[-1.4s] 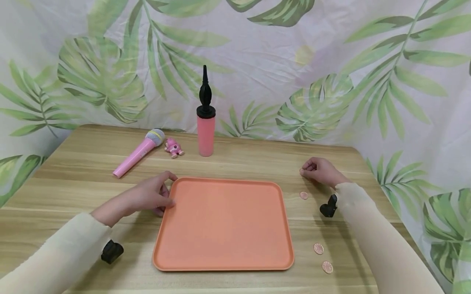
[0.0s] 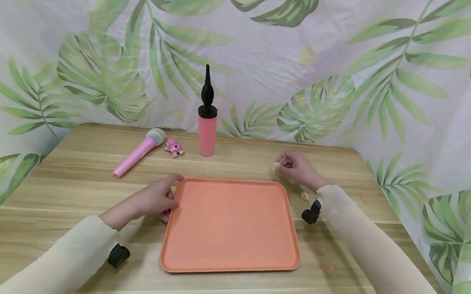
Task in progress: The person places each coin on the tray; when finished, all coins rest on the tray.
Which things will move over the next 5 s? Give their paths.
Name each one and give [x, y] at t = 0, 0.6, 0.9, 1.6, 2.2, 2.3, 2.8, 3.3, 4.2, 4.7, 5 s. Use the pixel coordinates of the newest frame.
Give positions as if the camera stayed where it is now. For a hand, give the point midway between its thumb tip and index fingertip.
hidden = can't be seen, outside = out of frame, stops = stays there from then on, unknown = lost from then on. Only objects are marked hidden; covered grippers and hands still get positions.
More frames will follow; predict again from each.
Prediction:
copper coin: [277, 166] [225, 185] [208, 192] [198, 193] stops
right hand: [267, 165] [216, 183] [199, 189] [189, 192] [188, 192] [188, 192] [194, 190] [244, 180] [293, 195] stops

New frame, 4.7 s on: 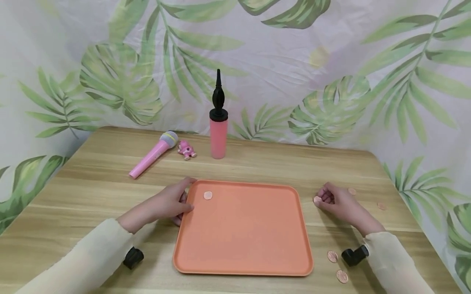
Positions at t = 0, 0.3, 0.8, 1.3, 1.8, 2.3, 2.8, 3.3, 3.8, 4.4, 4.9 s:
copper coin: [317, 199] [318, 199] [304, 184] [265, 187] [235, 195] [225, 195] stops
right hand: [307, 199] [307, 196] [294, 184] [257, 186] [227, 194] [216, 193] [216, 194] [216, 195] [217, 194] [243, 191] [294, 183]

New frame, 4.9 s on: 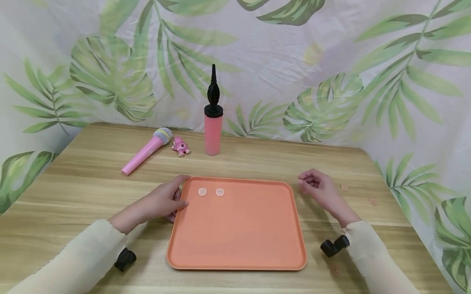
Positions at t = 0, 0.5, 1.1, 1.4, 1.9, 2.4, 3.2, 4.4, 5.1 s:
copper coin: [322, 183] [322, 183] [321, 183] [321, 183] [322, 183] [314, 183] [267, 189] [239, 192] [237, 193]
right hand: [289, 180] [312, 182] [311, 183] [312, 184] [311, 181] [305, 183] [257, 188] [228, 191] [228, 193]

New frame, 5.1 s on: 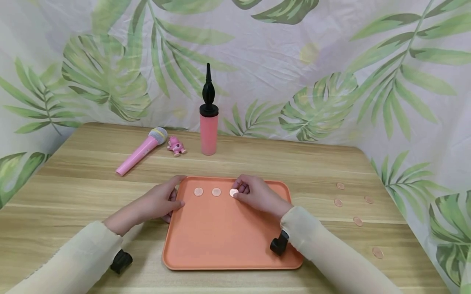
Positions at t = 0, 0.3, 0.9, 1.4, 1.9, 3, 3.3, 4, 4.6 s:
right hand: [225, 192] [225, 192] [227, 191] [250, 183] [288, 177] [330, 184] [330, 185] [331, 185] [330, 181]

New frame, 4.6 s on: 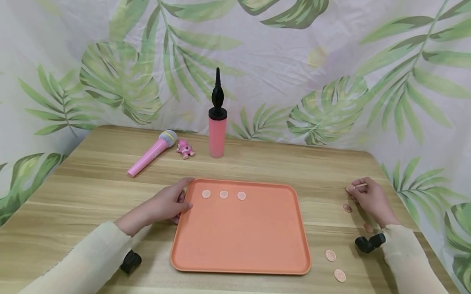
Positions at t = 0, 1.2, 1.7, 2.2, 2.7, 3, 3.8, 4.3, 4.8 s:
copper coin: [350, 189] [274, 192] [260, 195] stops
right hand: [339, 186] [264, 190] [251, 194] [249, 195] [249, 196] [249, 196] [273, 190] [312, 195] [335, 204]

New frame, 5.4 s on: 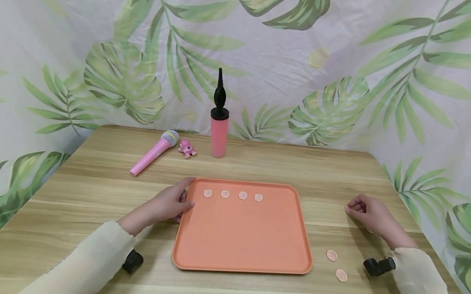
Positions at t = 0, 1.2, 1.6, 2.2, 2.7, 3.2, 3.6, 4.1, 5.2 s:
copper coin: [347, 208] [348, 203] [335, 196] [297, 195] [280, 198] stops
right hand: [337, 207] [336, 201] [324, 195] [288, 195] [269, 197] [269, 197] [267, 196] [267, 196] [276, 194]

